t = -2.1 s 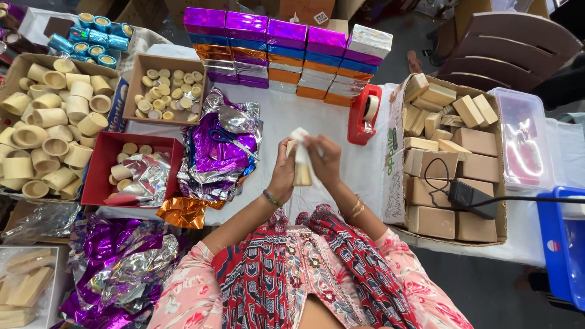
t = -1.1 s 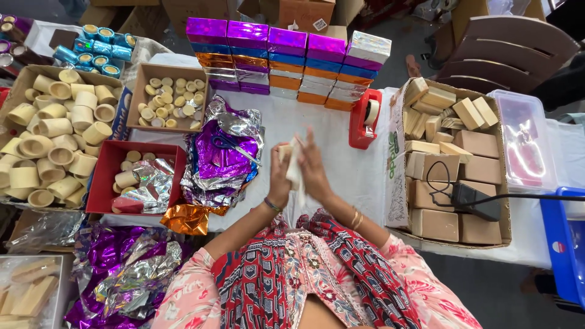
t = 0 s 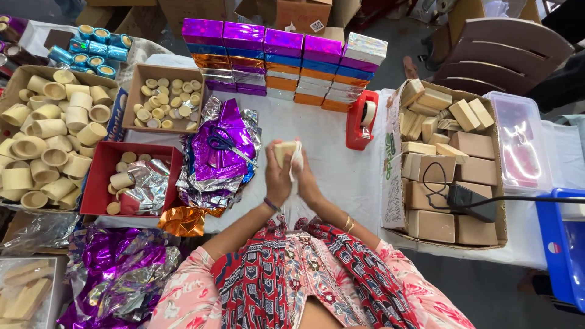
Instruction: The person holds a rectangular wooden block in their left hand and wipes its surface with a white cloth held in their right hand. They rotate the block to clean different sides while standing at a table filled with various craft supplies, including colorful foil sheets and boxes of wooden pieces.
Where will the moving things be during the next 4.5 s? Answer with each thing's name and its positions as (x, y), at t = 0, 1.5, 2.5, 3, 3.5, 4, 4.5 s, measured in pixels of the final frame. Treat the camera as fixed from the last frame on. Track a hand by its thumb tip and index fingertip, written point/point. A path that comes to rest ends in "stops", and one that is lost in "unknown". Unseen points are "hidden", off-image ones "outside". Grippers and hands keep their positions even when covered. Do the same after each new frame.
rectangular wooden block with swivel lid: (285, 154) (308, 171) (304, 157) (297, 152) (296, 155) (298, 158) (306, 161)
white cloth: (297, 160) (317, 154) (324, 153) (305, 153) (305, 151) (306, 154) (311, 156)
left hand: (286, 152)/(279, 142) (311, 162)/(305, 150) (299, 154)/(283, 148) (295, 151)/(286, 133) (293, 153)/(290, 140) (297, 156)/(294, 149) (303, 159)/(302, 155)
right hand: (295, 162)/(299, 143) (329, 141)/(315, 131) (329, 146)/(318, 140) (306, 155)/(310, 139) (304, 156)/(309, 139) (307, 153)/(306, 136) (311, 153)/(307, 142)

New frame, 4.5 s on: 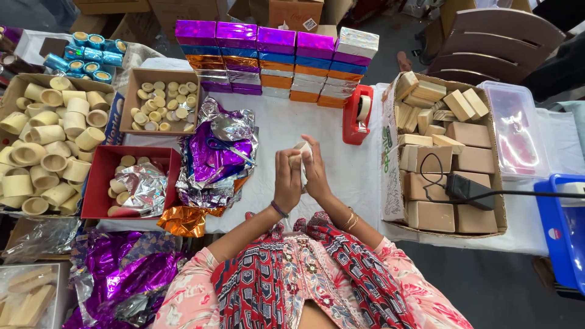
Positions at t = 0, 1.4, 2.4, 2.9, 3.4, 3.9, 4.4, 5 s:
rectangular wooden block with swivel lid: (301, 160) (306, 166) (306, 172) (294, 167) (291, 167) (294, 170) (303, 167) (300, 165)
white cloth: (306, 154) (310, 153) (314, 150) (304, 162) (300, 176) (304, 180) (310, 176) (308, 171)
left hand: (298, 157)/(297, 154) (300, 154)/(301, 155) (310, 181)/(298, 163) (297, 166)/(293, 155) (292, 165)/(288, 157) (292, 164)/(289, 158) (301, 165)/(297, 157) (302, 164)/(298, 156)
right hand: (306, 152)/(301, 140) (309, 148)/(312, 129) (326, 149)/(317, 139) (311, 162)/(313, 152) (308, 176)/(309, 161) (303, 182)/(307, 168) (316, 175)/(314, 165) (316, 170)/(313, 163)

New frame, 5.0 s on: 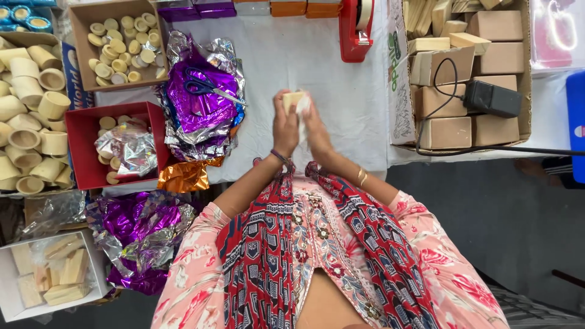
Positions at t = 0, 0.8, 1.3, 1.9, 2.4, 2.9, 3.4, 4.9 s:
rectangular wooden block with swivel lid: (292, 104) (289, 109) (282, 104) (294, 105) (295, 99) (291, 110) (283, 107) (278, 104)
white cloth: (303, 108) (300, 110) (294, 119) (315, 97) (314, 102) (303, 100) (286, 121) (286, 122)
left hand: (294, 103)/(289, 92) (290, 108)/(285, 96) (277, 98)/(274, 90) (281, 101)/(269, 99) (301, 111)/(294, 103) (280, 97)/(281, 85) (268, 100)/(277, 92) (261, 93)/(275, 81)
right hand: (312, 107)/(308, 95) (302, 111)/(305, 94) (295, 118)/(297, 100) (317, 88)/(315, 77) (339, 89)/(326, 75) (302, 100)/(299, 90) (292, 127)/(287, 119) (294, 125)/(289, 119)

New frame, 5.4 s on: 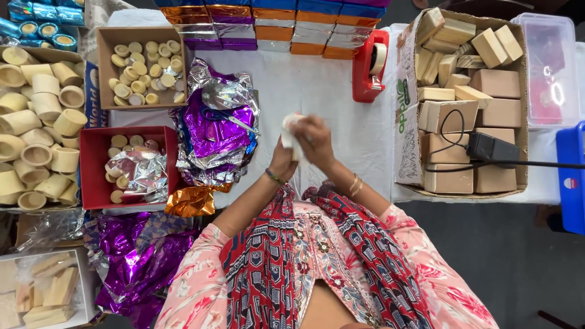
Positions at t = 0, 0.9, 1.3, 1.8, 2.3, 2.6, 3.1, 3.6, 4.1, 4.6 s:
rectangular wooden block with swivel lid: (292, 137) (294, 131) (296, 129) (294, 121) (298, 122) (298, 122) (303, 138) (298, 124) (298, 131) (301, 138)
white cloth: (291, 131) (303, 120) (305, 115) (303, 130) (297, 142) (293, 141) (310, 118) (295, 141) (308, 133) (313, 119)
left hand: (285, 126)/(298, 115) (283, 117)/(296, 110) (286, 113)/(299, 106) (278, 111)/(289, 97) (286, 113)/(296, 102) (286, 114)/(296, 102) (294, 123)/(301, 113) (286, 119)/(293, 110) (287, 119)/(295, 110) (294, 124)/(301, 115)
right hand: (295, 135)/(290, 128) (303, 116)/(299, 108) (305, 111)/(303, 102) (307, 134)/(302, 124) (301, 147)/(293, 141) (297, 148)/(292, 141) (314, 120)/(311, 110) (301, 140)/(298, 134) (306, 142)/(301, 136) (317, 122)/(313, 112)

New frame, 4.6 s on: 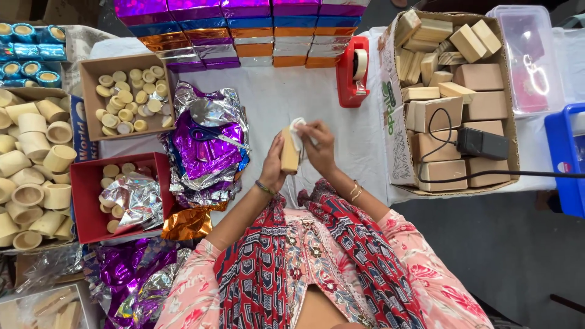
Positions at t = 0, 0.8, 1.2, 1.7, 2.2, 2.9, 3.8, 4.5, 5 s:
rectangular wooden block with swivel lid: (290, 151) (282, 146) (291, 146) (281, 139) (288, 151) (278, 136) (280, 143) (278, 148) (286, 154)
white cloth: (298, 132) (296, 140) (297, 133) (276, 160) (294, 138) (274, 148) (286, 141) (276, 164) (292, 141)
left hand: (281, 138)/(288, 128) (285, 142)/(290, 134) (275, 131)/(287, 119) (263, 129)/(280, 120) (274, 138)/(287, 127) (262, 129)/(282, 123) (262, 127)/(279, 121) (260, 134)/(278, 129) (270, 137)/(288, 132)
right hand: (302, 134)/(297, 125) (299, 144)/(293, 138) (299, 137)/(295, 129) (283, 162)/(278, 157) (292, 144)/(291, 140) (285, 150)/(280, 144) (282, 150)/(283, 145) (279, 167)/(275, 163) (292, 149)/(286, 139)

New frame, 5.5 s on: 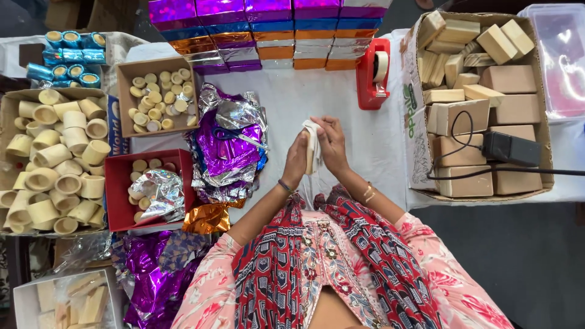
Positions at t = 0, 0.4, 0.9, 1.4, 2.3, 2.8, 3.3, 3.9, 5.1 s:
rectangular wooden block with swivel lid: (309, 152) (313, 139) (318, 137) (273, 140) (296, 138) (300, 131) (302, 130) (294, 129) (312, 142)
white cloth: (313, 138) (328, 128) (356, 119) (315, 152) (302, 148) (305, 148) (312, 149) (305, 161) (321, 153)
left hand: (300, 135)/(313, 132) (314, 145)/(308, 128) (295, 157)/(278, 137) (298, 140)/(291, 123) (290, 141)/(301, 136) (297, 137)/(299, 128) (306, 142)/(300, 131) (295, 136)/(299, 133) (315, 148)/(307, 135)
right hand: (318, 128)/(314, 119) (325, 130)/(319, 121) (357, 126)/(347, 114) (307, 158)/(318, 137) (305, 154)/(299, 147) (307, 148)/(306, 140) (311, 148)/(312, 142) (306, 165)/(300, 159) (313, 147)/(309, 148)

